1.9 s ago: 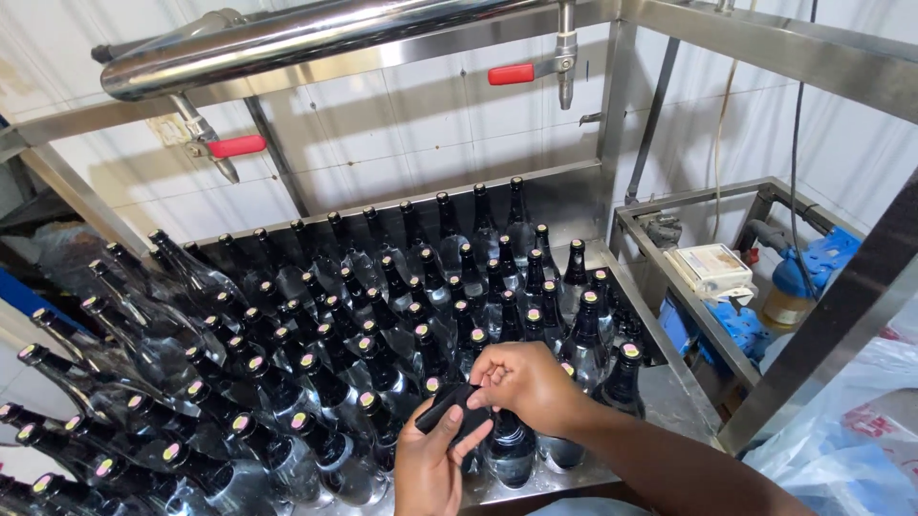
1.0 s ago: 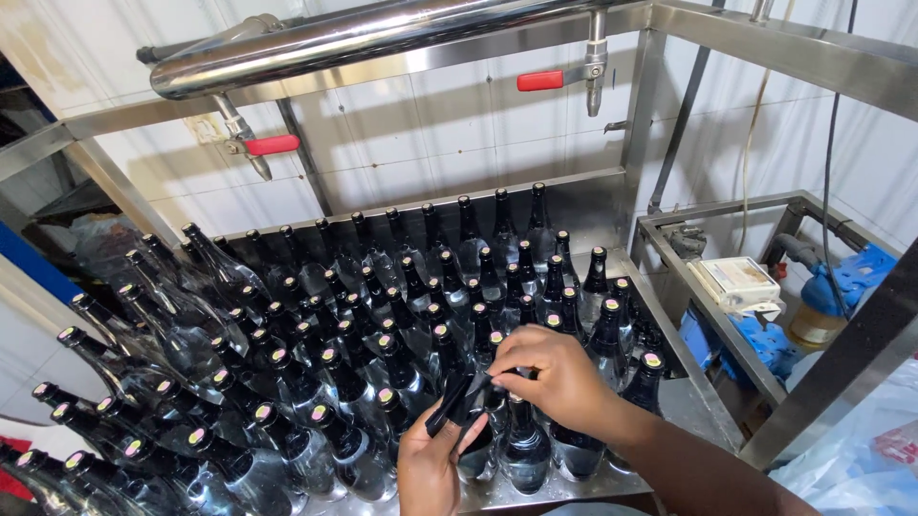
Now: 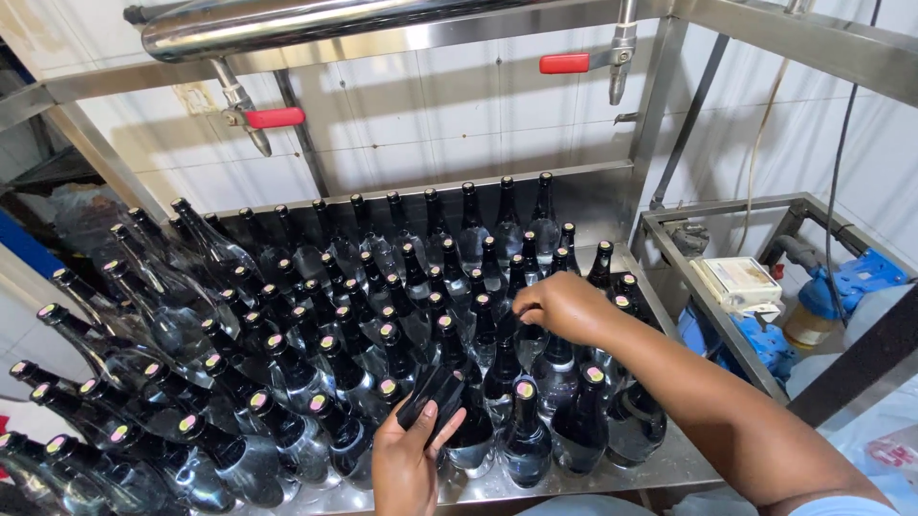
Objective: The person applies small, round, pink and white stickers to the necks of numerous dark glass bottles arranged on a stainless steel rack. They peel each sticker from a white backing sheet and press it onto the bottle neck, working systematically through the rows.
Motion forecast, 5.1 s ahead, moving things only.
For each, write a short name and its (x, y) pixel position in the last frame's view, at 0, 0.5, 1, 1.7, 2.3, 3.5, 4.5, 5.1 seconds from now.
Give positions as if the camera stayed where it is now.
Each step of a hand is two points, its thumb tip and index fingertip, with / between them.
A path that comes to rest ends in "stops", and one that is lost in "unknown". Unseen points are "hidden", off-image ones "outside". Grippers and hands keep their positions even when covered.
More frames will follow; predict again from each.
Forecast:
stack of black shrink sleeves: (432, 397) (433, 395) (441, 372) (491, 365) (521, 371) (486, 371) (492, 333) (524, 347)
black shrink sleeve: (508, 325) (503, 340) (505, 359) hidden hidden hidden hidden hidden
black shrink sleeve: hidden hidden hidden (527, 353) (566, 361) (564, 304) (554, 325) (554, 325)
left hand: (429, 401)/(440, 388) (431, 400)/(441, 384) (436, 377)/(442, 358) (503, 372)/(511, 357) (527, 377)/(530, 353) (493, 366)/(496, 356) (498, 330)/(499, 325) (532, 359)/(545, 343)
right hand: (520, 322)/(513, 314) (516, 342)/(484, 334) (505, 369)/(478, 328) (534, 347)/(521, 344) (589, 344)/(561, 345) (555, 296)/(539, 283) (552, 313)/(540, 279) (570, 343)/(567, 325)

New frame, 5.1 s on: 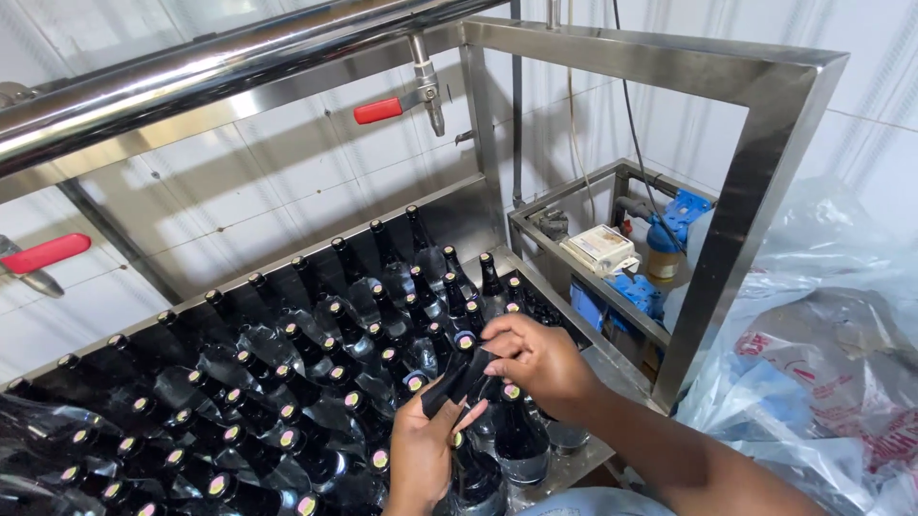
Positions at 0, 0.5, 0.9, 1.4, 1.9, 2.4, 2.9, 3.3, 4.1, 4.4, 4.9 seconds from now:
stack of black shrink sleeves: (448, 386) (451, 389) (439, 394) (432, 402) (451, 393) (496, 362) (512, 355) (494, 355) (491, 350) (491, 349) (502, 346)
black shrink sleeve: (476, 373) (529, 392) (521, 387) (516, 402) stops
black shrink sleeve: hidden hidden hidden hidden hidden (526, 356) (539, 344) (595, 337) (569, 344) (562, 366) (566, 361)
left hand: (460, 395)/(467, 373) (455, 398)/(454, 374) (443, 395)/(453, 380) (437, 405)/(444, 387) (459, 390)/(461, 384) (506, 370)/(514, 349) (516, 362)/(518, 341) (497, 354)/(487, 339) (488, 350)/(493, 342) (491, 350)/(496, 339) (513, 348)/(515, 332)
right hand: (488, 366)/(479, 349) (552, 379)/(560, 399) (532, 386)/(535, 382) (530, 405)/(500, 397) (511, 405)/(493, 348) (532, 344)/(528, 344) (555, 344)/(561, 342) (609, 326)/(604, 336) (584, 355)/(544, 355) (571, 391)/(527, 344) (533, 322)/(534, 328)

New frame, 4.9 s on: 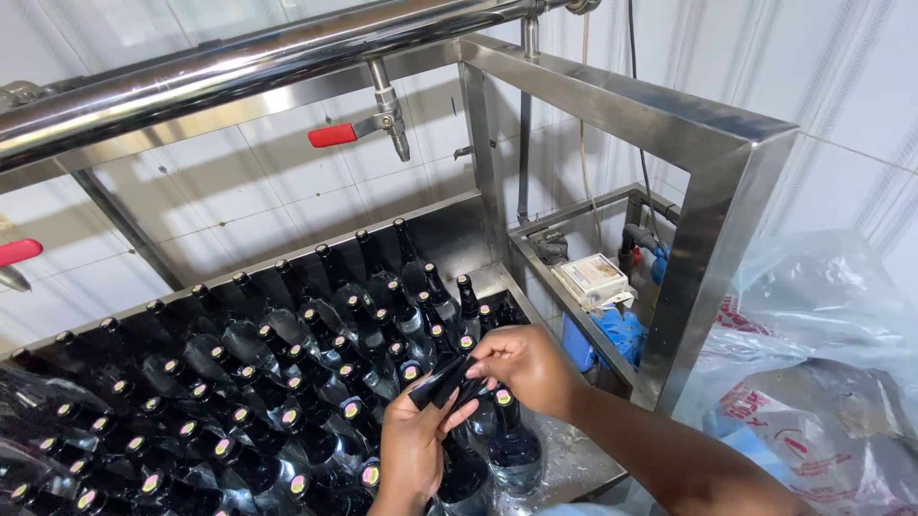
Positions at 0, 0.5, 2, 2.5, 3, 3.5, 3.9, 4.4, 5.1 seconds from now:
stack of black shrink sleeves: (440, 383) (436, 384) (380, 375) (374, 371) (346, 391) (362, 360) (359, 348) (367, 348) (368, 340)
black shrink sleeve: (469, 378) (457, 375) (471, 354) stops
black shrink sleeve: hidden hidden hidden hidden (361, 393) (416, 332) (446, 325) (441, 328) (444, 343)
left hand: (449, 387)/(457, 369) (445, 384)/(452, 367) (380, 374)/(392, 367) (380, 372)/(386, 361) (347, 403)/(364, 372) (359, 366)/(368, 364) (357, 351)/(364, 349) (364, 348)/(373, 347) (366, 338)/(376, 335)
right hand: (467, 365)/(467, 371) (469, 369)/(469, 367) (478, 362)/(458, 348) (386, 372)/(387, 344) (362, 368)/(372, 370) (440, 316)/(429, 318) (451, 323)/(447, 318) (440, 323)/(436, 321) (449, 361)/(422, 318)

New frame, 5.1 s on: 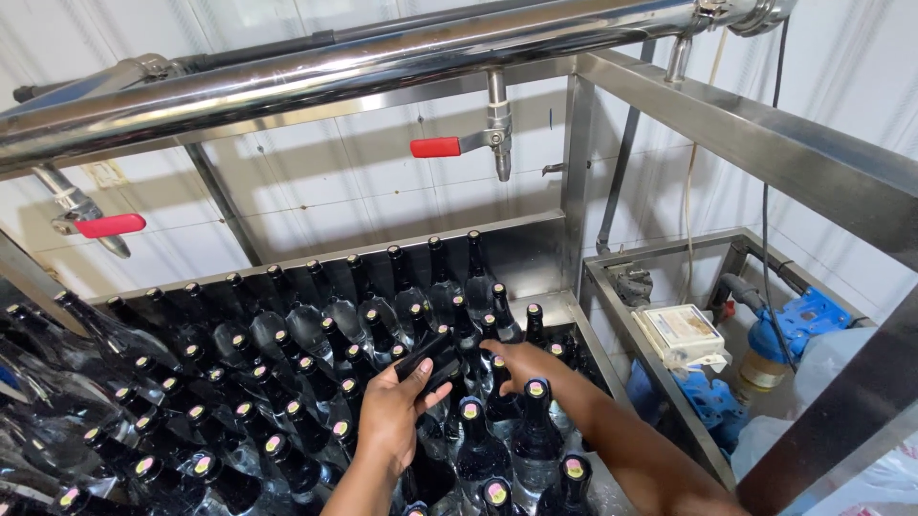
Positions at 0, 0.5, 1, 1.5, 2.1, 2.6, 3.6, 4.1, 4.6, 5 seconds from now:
stack of black shrink sleeves: (427, 363) (430, 354) (427, 356) (447, 348) (446, 354) (444, 356) (457, 357) (462, 358) (483, 356) (487, 365)
black shrink sleeve: hidden (453, 365) (454, 354) (562, 333) (537, 339) (569, 346) hidden hidden (556, 303) (517, 324)
left hand: (426, 361)/(436, 358) (436, 357)/(439, 349) (434, 363)/(444, 355) (445, 349)/(453, 345) (445, 359)/(453, 353) (441, 360)/(450, 356) (456, 362)/(460, 363) (462, 362)/(463, 361) (479, 363)/(480, 351) (485, 369)/(491, 347)
right hand: (503, 392)/(481, 340) (445, 353)/(454, 337) (460, 341)/(475, 335) (575, 327)/(572, 325) (552, 335)/(549, 338) (580, 339)/(576, 335) (583, 333)/(578, 336) (556, 381)/(551, 387) (575, 301)/(570, 299) (519, 328)/(519, 324)

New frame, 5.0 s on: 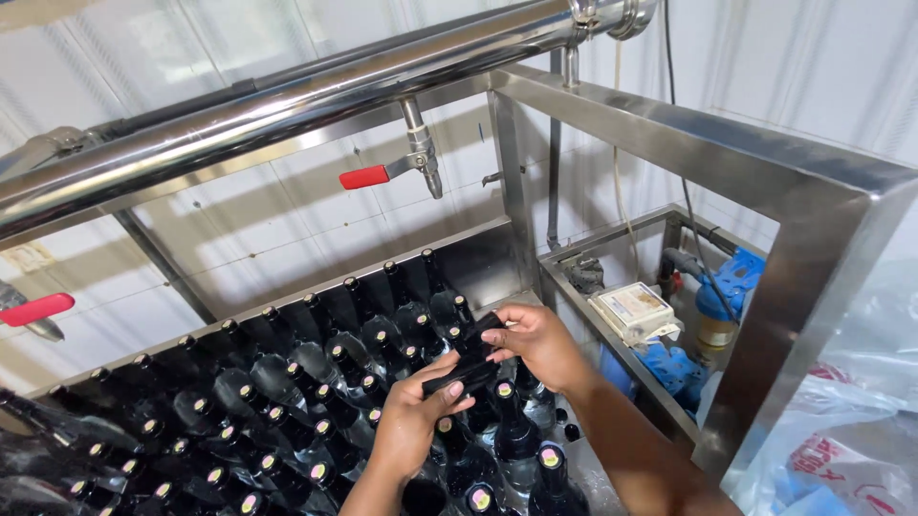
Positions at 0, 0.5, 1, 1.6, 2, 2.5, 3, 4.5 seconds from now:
stack of black shrink sleeves: (459, 377) (434, 390) (412, 384) (416, 389) (420, 391) (412, 393) (413, 395) (441, 380)
black shrink sleeve: (480, 333) (462, 353) (537, 356) (542, 348) (548, 349) (522, 336) hidden (461, 342)
left hand: (457, 382)/(461, 360) (435, 397)/(440, 367) (408, 389)/(408, 367) (415, 391)/(416, 369) (417, 393)/(415, 371) (408, 398)/(407, 377) (408, 398)/(402, 381) (449, 386)/(460, 358)
right hand: (483, 335)/(483, 332) (478, 352)/(485, 348) (554, 339)/(551, 331) (562, 339)/(559, 334) (560, 342)/(553, 338) (516, 328)/(517, 328) (547, 310)/(541, 311) (475, 334)/(465, 329)

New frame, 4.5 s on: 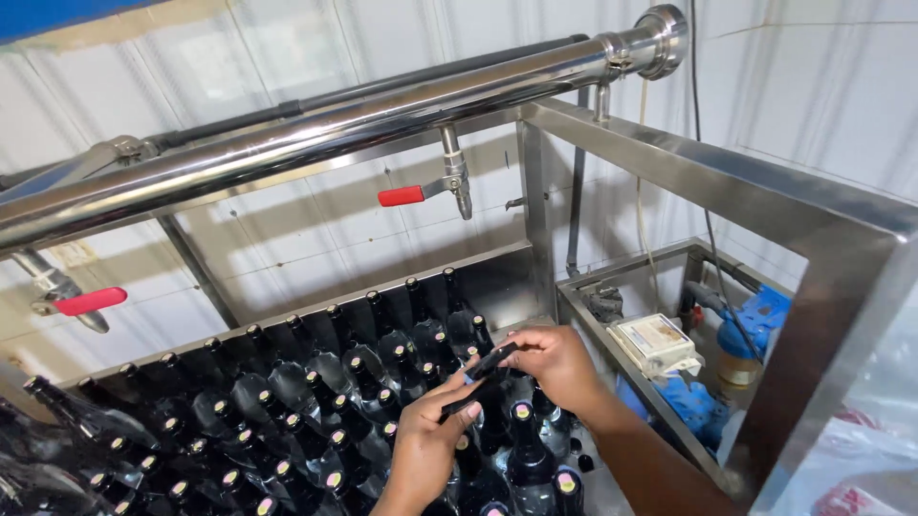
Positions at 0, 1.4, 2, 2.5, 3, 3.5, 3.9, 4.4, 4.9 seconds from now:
stack of black shrink sleeves: (470, 397) (434, 420) (423, 411) (433, 397) (436, 396) (430, 395) (412, 404) (400, 414) (400, 414)
black shrink sleeve: (491, 361) (552, 371) (540, 367) (543, 381) stops
black shrink sleeve: hidden hidden hidden hidden (458, 387) (453, 394) (489, 344) (476, 347) (473, 353)
left hand: (479, 403)/(490, 377) (434, 420)/(446, 400) (422, 416)/(426, 388) (432, 400)/(437, 395) (441, 403)/(450, 383) (429, 407)/(431, 386) (408, 412)/(408, 394) (403, 424)/(399, 406) (400, 425)/(398, 409)
right hand: (503, 354)/(494, 349) (564, 364)/(560, 363) (535, 389)/(536, 338) (522, 363)/(532, 343) (468, 370)/(464, 370) (475, 375)/(460, 371) (497, 339)/(492, 334) (477, 341)/(473, 341) (478, 363)/(454, 346)

